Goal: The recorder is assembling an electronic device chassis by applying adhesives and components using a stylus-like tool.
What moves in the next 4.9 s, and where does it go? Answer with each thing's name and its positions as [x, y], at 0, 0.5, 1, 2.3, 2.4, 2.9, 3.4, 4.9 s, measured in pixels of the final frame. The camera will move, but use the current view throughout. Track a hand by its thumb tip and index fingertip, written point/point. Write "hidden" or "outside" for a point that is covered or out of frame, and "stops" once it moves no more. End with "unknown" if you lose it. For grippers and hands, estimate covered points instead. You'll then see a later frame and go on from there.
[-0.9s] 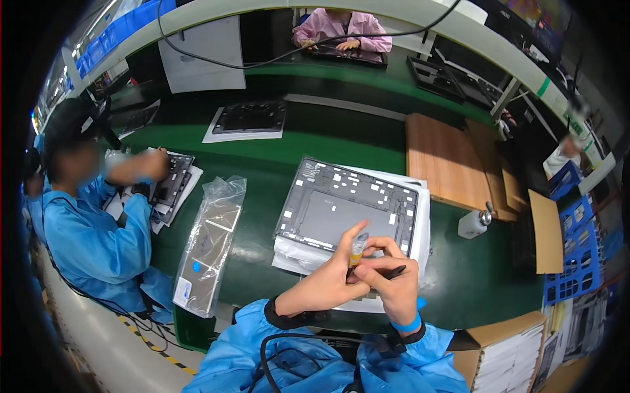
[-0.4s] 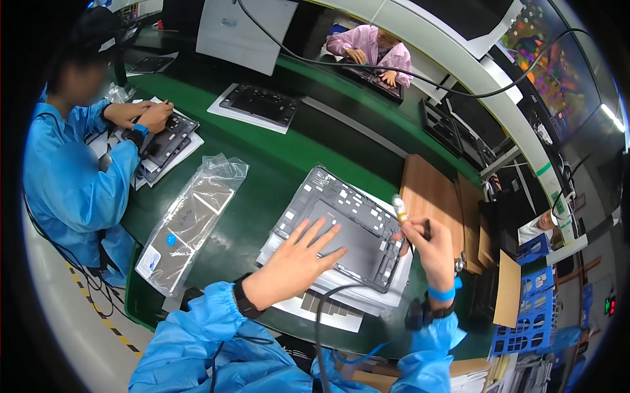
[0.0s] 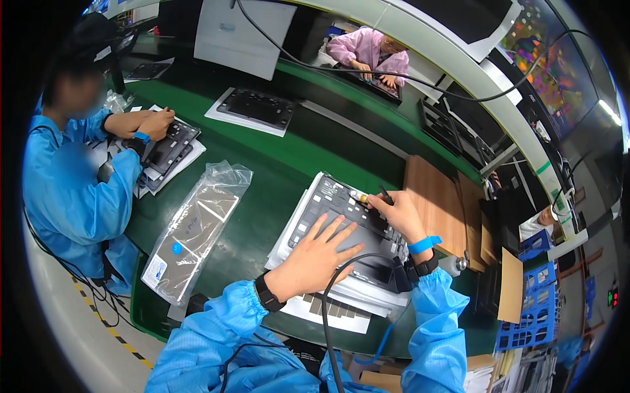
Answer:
small yellow adhesive applicator: [361, 197] [360, 197] [387, 205] [315, 350] [316, 350] [315, 350] [315, 350] [377, 235]
black tweezers: [386, 196] [382, 198] [414, 217] [368, 325] [368, 325] [367, 327] [368, 325] [426, 232]
left hand: [351, 268]/[362, 248] [351, 269]/[361, 247] [347, 267]/[355, 239] [319, 341]/[340, 327] [322, 341]/[339, 326] [321, 342]/[337, 327] [321, 341]/[337, 328] [376, 232]/[396, 224]
right hand: [371, 198]/[373, 207] [370, 198]/[374, 205] [403, 215]/[399, 219] [360, 322]/[364, 320] [362, 322]/[365, 321] [359, 322]/[362, 322] [359, 322]/[362, 321] [421, 226]/[419, 227]

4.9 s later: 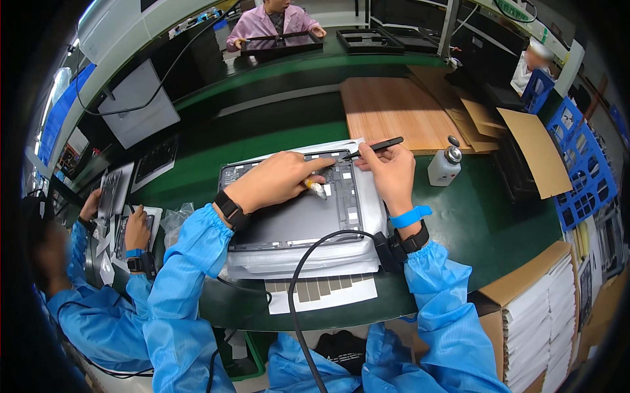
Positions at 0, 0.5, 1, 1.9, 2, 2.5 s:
gray tablet chassis with white liner: [292, 203] [292, 203] [292, 203] [281, 200] [281, 196] [246, 125]
small yellow adhesive applicator: [316, 187] [318, 186] [325, 185] [207, 178] [204, 171] [200, 119]
black tweezers: [375, 147] [374, 150] [396, 140] [360, 172] [361, 169] [382, 163]
left hand: [314, 184]/[330, 162] [323, 181]/[334, 159] [323, 179]/[335, 165] [219, 182]/[229, 185] [215, 173]/[223, 178] [213, 120]/[219, 123]
right hand: [361, 145]/[364, 148] [360, 148]/[363, 152] [383, 136]/[384, 141] [365, 178]/[361, 153] [366, 173]/[364, 148] [384, 167]/[385, 148]

